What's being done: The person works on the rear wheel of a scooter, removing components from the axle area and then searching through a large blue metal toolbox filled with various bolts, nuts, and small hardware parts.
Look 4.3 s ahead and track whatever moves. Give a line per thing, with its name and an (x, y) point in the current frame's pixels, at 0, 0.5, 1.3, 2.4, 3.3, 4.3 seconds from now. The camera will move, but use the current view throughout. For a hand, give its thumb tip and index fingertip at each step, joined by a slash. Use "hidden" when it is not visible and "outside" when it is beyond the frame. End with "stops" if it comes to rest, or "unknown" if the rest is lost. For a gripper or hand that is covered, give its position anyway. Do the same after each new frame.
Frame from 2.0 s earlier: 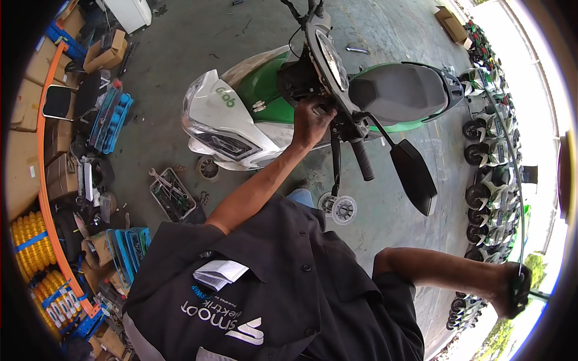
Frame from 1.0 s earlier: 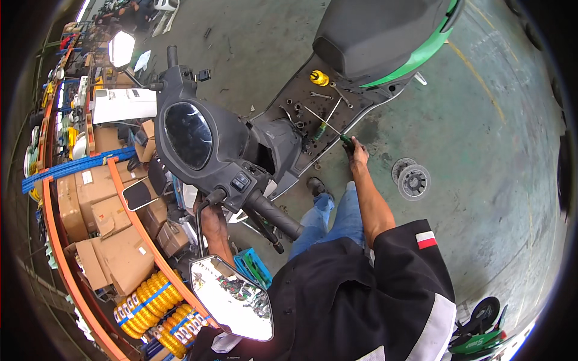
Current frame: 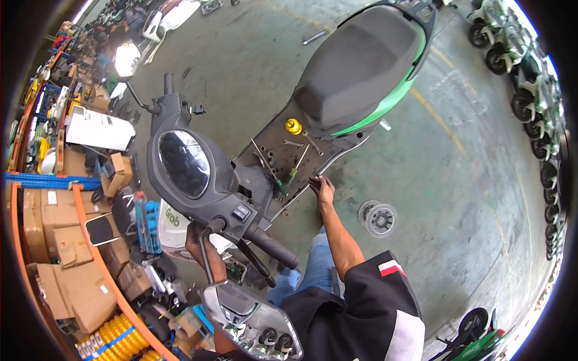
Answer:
black scooter handlebar: (187, 167) (187, 167) (200, 172) (212, 151) (236, 127) (211, 163)
left hand: (199, 227)/(200, 219) (208, 260)/(208, 255) (228, 286)/(230, 285) (228, 297)/(230, 296) (151, 231)/(152, 228) (160, 105)/(160, 108)
right hand: (320, 176)/(317, 174) (295, 243)/(320, 213) (307, 232)/(316, 206) (311, 217)/(319, 184) (379, 231)/(390, 213) (198, 157)/(196, 165)

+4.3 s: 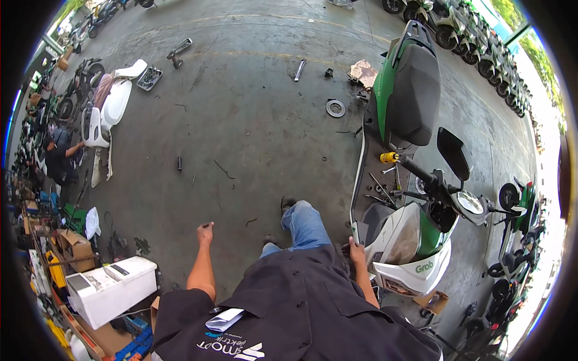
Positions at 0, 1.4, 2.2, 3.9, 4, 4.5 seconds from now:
left hand: (214, 223)/(211, 227) (317, 28)/(317, 30) (320, 44)/(320, 47) (359, 65)/(365, 70) (356, 80)/(367, 87) (363, 102)/(369, 106)
right hand: (350, 238)/(346, 247) (312, 103)/(307, 107) (311, 111)/(304, 112) (356, 67)/(354, 70) (350, 74)/(349, 76) (339, 101)/(340, 103)

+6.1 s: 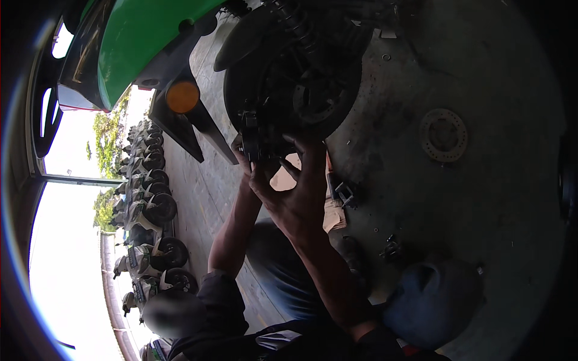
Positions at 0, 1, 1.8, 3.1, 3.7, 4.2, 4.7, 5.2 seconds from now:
black brake caliper with hose: (253, 135) (277, 138) (281, 133) (295, 104) (294, 105) (305, 101) (313, 102) (290, 103)
left hand: (233, 139)/(257, 123) (251, 142)/(273, 125) (261, 117)/(263, 105) (293, 109)/(266, 93) (279, 103)/(271, 100) (282, 98)/(276, 90) (280, 102)/(270, 90) (291, 101)/(272, 88)
right hand: (254, 169)/(282, 136) (291, 150)/(301, 138) (293, 142)/(298, 135) (301, 113)/(304, 104) (285, 122)/(301, 107) (291, 123)/(302, 113) (289, 125)/(300, 124) (415, 130)/(420, 116)

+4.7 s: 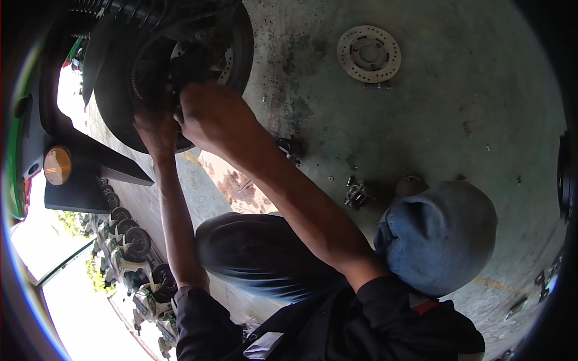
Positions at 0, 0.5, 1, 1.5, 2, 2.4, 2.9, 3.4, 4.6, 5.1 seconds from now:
black brake caliper with hose: (182, 77) (165, 90) (171, 83) (179, 86) (179, 86) (179, 86) (179, 86) (179, 86) (179, 86) (181, 69)
stained cardboard sheet: (239, 183) (239, 183) (239, 183) (239, 183) (239, 183) (239, 183) (237, 168) (228, 169) (216, 174) (216, 174)
loose dark metal brake caliper: (357, 193) (357, 193) (357, 193) (357, 193) (357, 193) (357, 193) (357, 193) (360, 181) hidden (397, 105)
long steel wrenches: (462, 190) (462, 190) (462, 190) (462, 190) (449, 219) (475, 225) (487, 213) stops
small metal bolt: hidden hidden hidden hidden hidden hidden hidden hidden (335, 115) (196, 48)
left hand: (166, 90)/(153, 83) (176, 84)/(154, 79) (171, 104)/(149, 91) (159, 132)/(145, 120) (199, 147)/(185, 139) (254, 163)/(254, 150) (285, 184)/(255, 166) (272, 192)/(250, 173) (241, 153)/(239, 140) (188, 78)/(164, 67)
right hand: (179, 113)/(192, 105) (336, 56)/(337, 38) (434, 214)/(438, 205) (433, 211)/(457, 202) (439, 206)/(456, 205) (469, 216)/(479, 221) (377, 203)/(366, 185) (366, 192)/(354, 167) (340, 122)/(332, 112) (197, 48)/(197, 39)

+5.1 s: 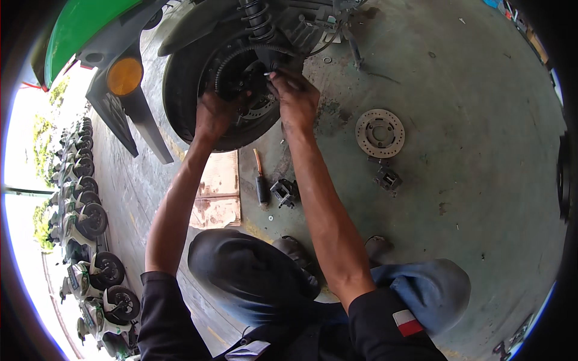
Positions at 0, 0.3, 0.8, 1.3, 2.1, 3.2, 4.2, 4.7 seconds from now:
black brake caliper with hose: (247, 84) (241, 83) (241, 81) (238, 85) (233, 83) (236, 84) (242, 84) (246, 81)
small metal bolt: (268, 75) (262, 79) (256, 81) (255, 83) (251, 75) (250, 75) (263, 71) (287, 136)
left hand: (247, 94)/(230, 74) (249, 93)/(242, 76) (241, 94)/(238, 77) (244, 94)/(239, 77) (237, 93)/(231, 78) (241, 94)/(225, 77) (251, 95)/(230, 72) (248, 93)/(222, 64)
right hand: (270, 75)/(272, 69) (266, 82)/(267, 75) (254, 85)/(256, 74) (253, 85)/(255, 75) (250, 76)/(254, 77) (248, 74)/(253, 82) (261, 71)/(263, 74) (292, 125)/(288, 130)

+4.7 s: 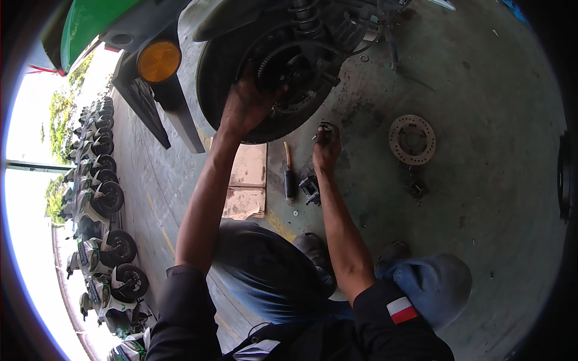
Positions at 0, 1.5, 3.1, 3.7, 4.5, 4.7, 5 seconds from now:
left hand: (288, 89)/(260, 55) (484, 74)/(476, 91) unknown

